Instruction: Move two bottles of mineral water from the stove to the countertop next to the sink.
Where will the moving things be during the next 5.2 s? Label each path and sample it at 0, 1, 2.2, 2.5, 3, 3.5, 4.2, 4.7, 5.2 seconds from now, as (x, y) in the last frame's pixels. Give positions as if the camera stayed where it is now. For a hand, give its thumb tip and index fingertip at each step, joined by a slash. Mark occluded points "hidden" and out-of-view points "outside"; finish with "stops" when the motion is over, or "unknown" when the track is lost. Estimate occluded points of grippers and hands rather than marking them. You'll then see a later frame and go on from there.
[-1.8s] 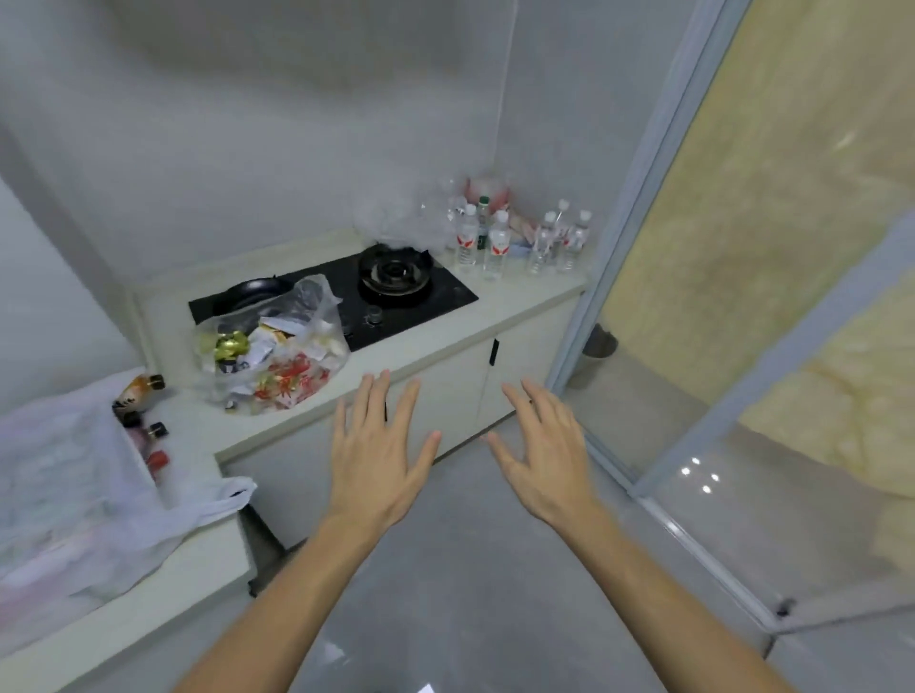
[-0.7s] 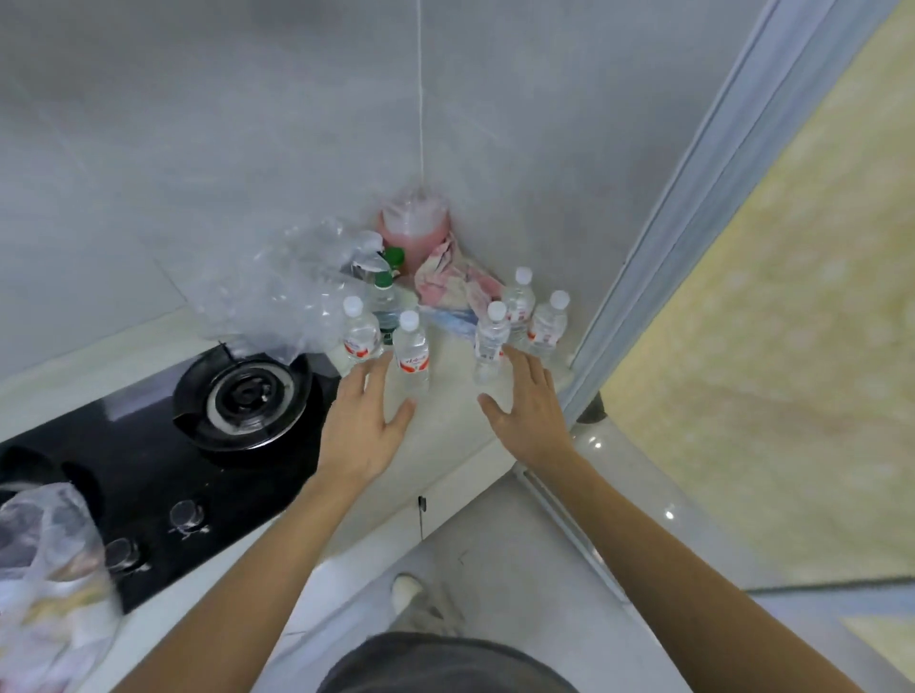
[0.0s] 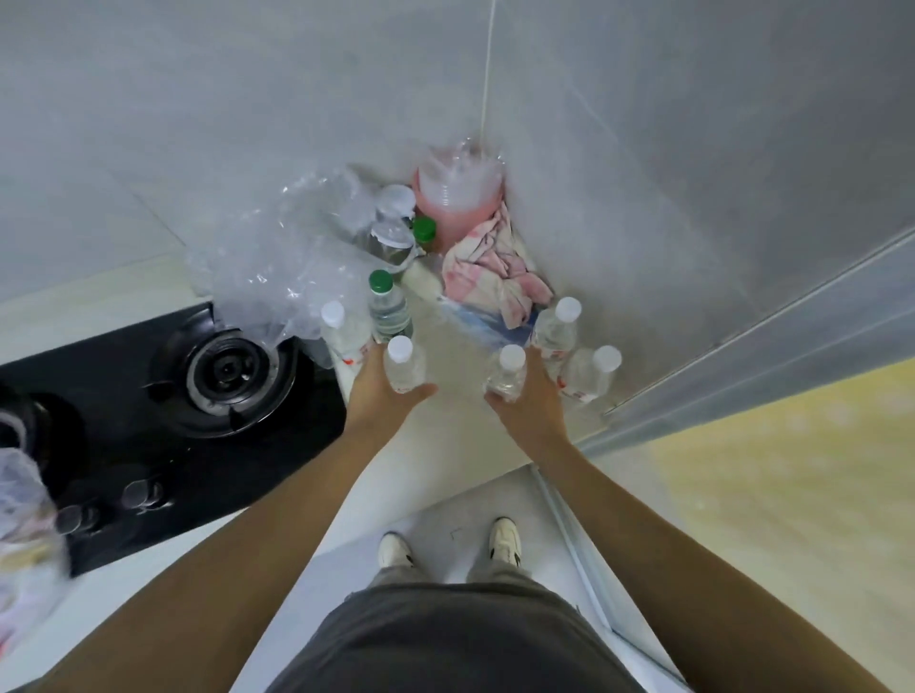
red-label water bottle with white cap: (406, 369) (407, 427) outside hidden hidden hidden hidden hidden hidden
red-label water bottle with white cap: (506, 376) (481, 411) outside hidden hidden hidden hidden hidden hidden
left hand: (437, 389)/(395, 339) (442, 443)/(407, 418) outside unknown
right hand: (484, 393)/(515, 353) (460, 441)/(481, 399) outside unknown

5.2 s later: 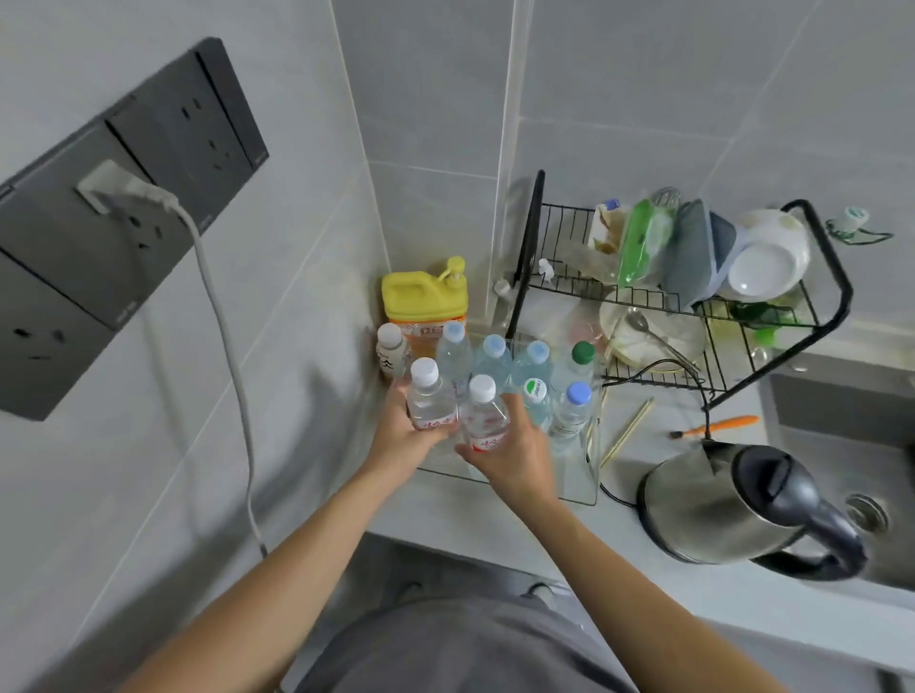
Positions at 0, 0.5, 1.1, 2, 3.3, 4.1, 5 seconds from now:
red-label water bottle with white cap: (432, 403) (436, 429) (438, 421) (452, 389) hidden hidden hidden
red-label water bottle with white cap: (485, 417) (477, 443) (477, 433) (488, 396) hidden hidden hidden
left hand: (459, 431)/(438, 395) (453, 458)/(440, 415) (450, 422)/(442, 402) (457, 387)/(455, 369) outside unknown
right hand: (454, 450)/(493, 406) (445, 469)/(481, 432) (468, 428)/(480, 400) (484, 387)/(497, 362) outside unknown

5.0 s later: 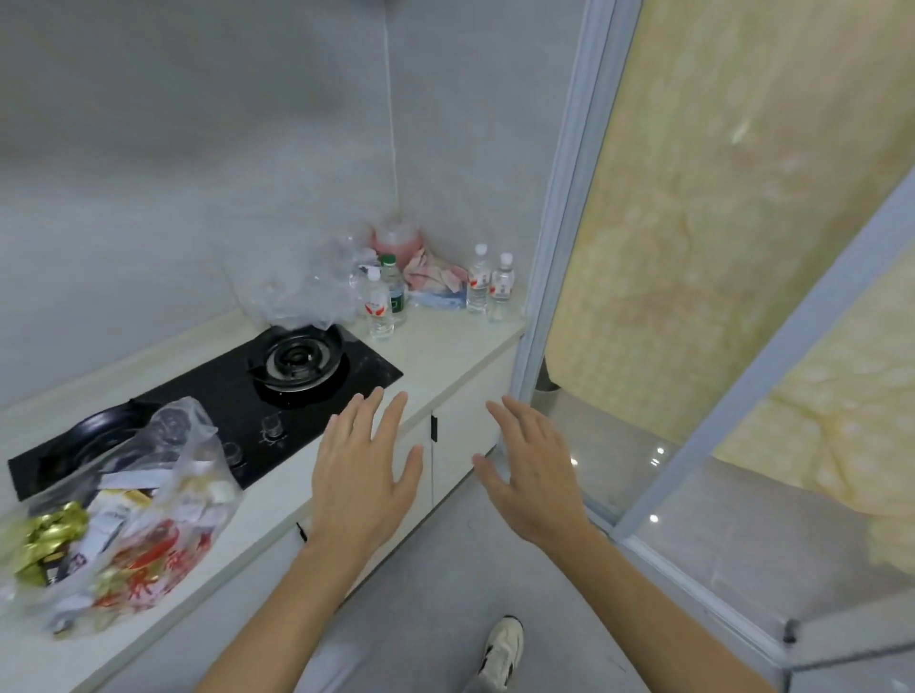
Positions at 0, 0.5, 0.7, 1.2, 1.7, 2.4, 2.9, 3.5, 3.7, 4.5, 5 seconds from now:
red-label water bottle with white cap: (479, 279) (479, 279) (479, 279) (476, 275) (470, 286) (417, 318) (418, 328) (429, 295) (430, 285) outside hidden
red-label water bottle with white cap: (500, 287) (500, 287) (500, 287) (502, 283) (501, 291) (452, 313) (454, 316) (479, 276) (478, 259) (295, 560) hidden
left hand: (414, 444)/(396, 397) (466, 301)/(452, 278) (473, 275)/(461, 259) (487, 269)/(473, 255) (485, 272)/(470, 266) (437, 298)/(418, 295) (440, 319)/(421, 309) (458, 286)/(448, 281) (461, 269)/(449, 266) (307, 640)/outside unknown
right hand: (479, 449)/(493, 403) (503, 309)/(512, 281) (504, 286)/(514, 265) (491, 283)/(511, 270) (490, 290)/(503, 277) (449, 313)/(446, 294) (447, 320)/(452, 308) (476, 268)/(473, 261) (475, 247)/(469, 243) (286, 570)/(235, 559) unknown

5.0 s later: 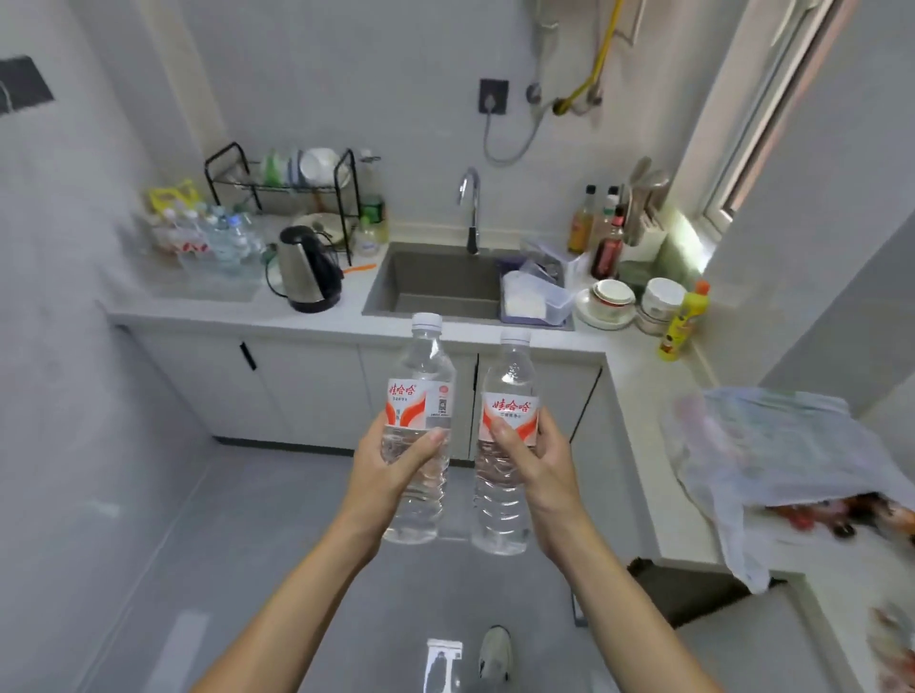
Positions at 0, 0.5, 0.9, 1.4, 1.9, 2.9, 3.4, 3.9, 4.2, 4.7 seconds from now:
red-label water bottle with white cap: (419, 429) (261, 310) (153, 275) (107, 212) (137, 185) (195, 228) stops
red-label water bottle with white cap: (506, 442) (337, 298) (221, 265) (175, 217) (194, 189) (218, 239) (214, 230) (219, 230) (217, 231) (213, 226)
left hand: (447, 436)/(434, 416) (282, 310)/(268, 311) (164, 272)/(167, 283) (123, 217)/(125, 223) (159, 195)/(142, 191) (206, 244)/(204, 233) (204, 239)/(205, 229) (208, 240)/(208, 229) (205, 239)/(204, 229) (203, 197)/(202, 192)
right hand: (486, 424)/(498, 410) (322, 294)/(325, 289) (207, 263)/(217, 261) (167, 218)/(178, 217) (186, 194)/(204, 189) (209, 250)/(227, 238) (216, 237)/(223, 227) (222, 235)/(229, 227) (221, 236)/(226, 227) (214, 220)/(227, 211)

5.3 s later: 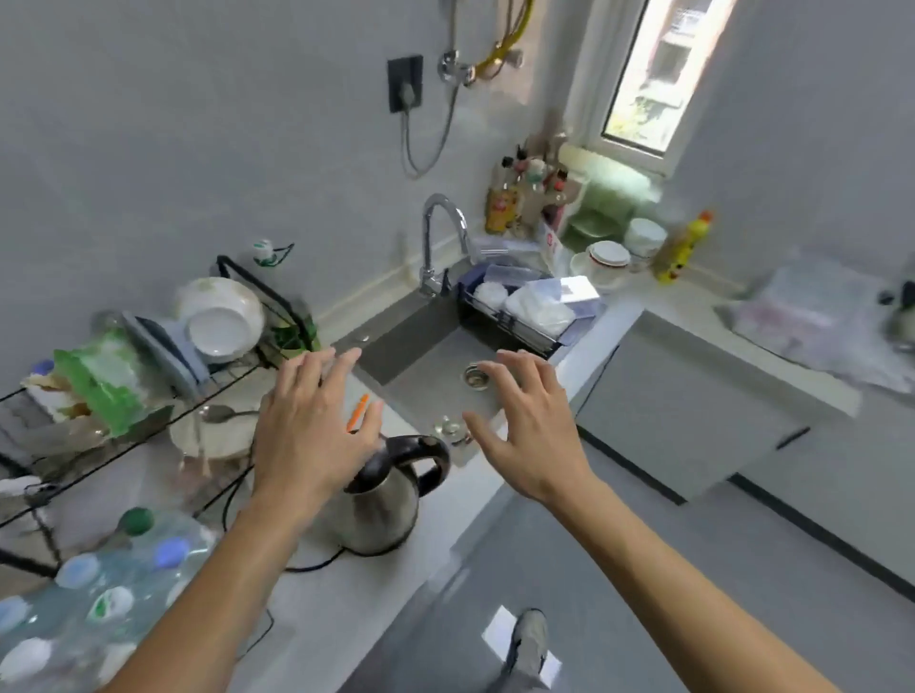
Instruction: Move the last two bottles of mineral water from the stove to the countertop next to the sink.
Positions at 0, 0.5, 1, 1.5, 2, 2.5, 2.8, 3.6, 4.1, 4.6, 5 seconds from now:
left hand: (377, 398)/(354, 348) (825, 409)/(807, 357) outside outside outside outside outside outside outside outside outside
right hand: (468, 409)/(481, 370) (897, 457)/(914, 422) outside outside outside outside outside outside outside outside outside

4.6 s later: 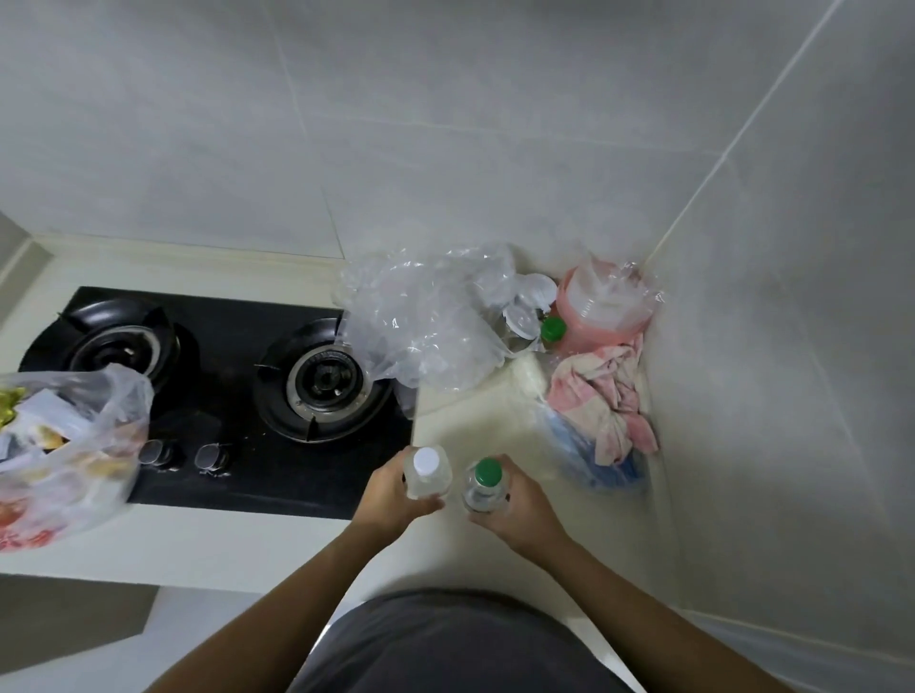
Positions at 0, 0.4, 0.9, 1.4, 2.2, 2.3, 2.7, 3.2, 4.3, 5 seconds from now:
red-label water bottle with white cap: (427, 474) (389, 481) (75, 643) outside hidden hidden hidden hidden hidden hidden
green-label water bottle with green cap: (486, 486) (487, 448) (224, 521) outside hidden hidden hidden hidden hidden hidden
left hand: (442, 510)/(431, 464) (412, 506)/(400, 477) outside/(95, 612) unknown
right hand: (467, 516)/(480, 472) (472, 480)/(482, 435) (163, 553)/(190, 518) unknown

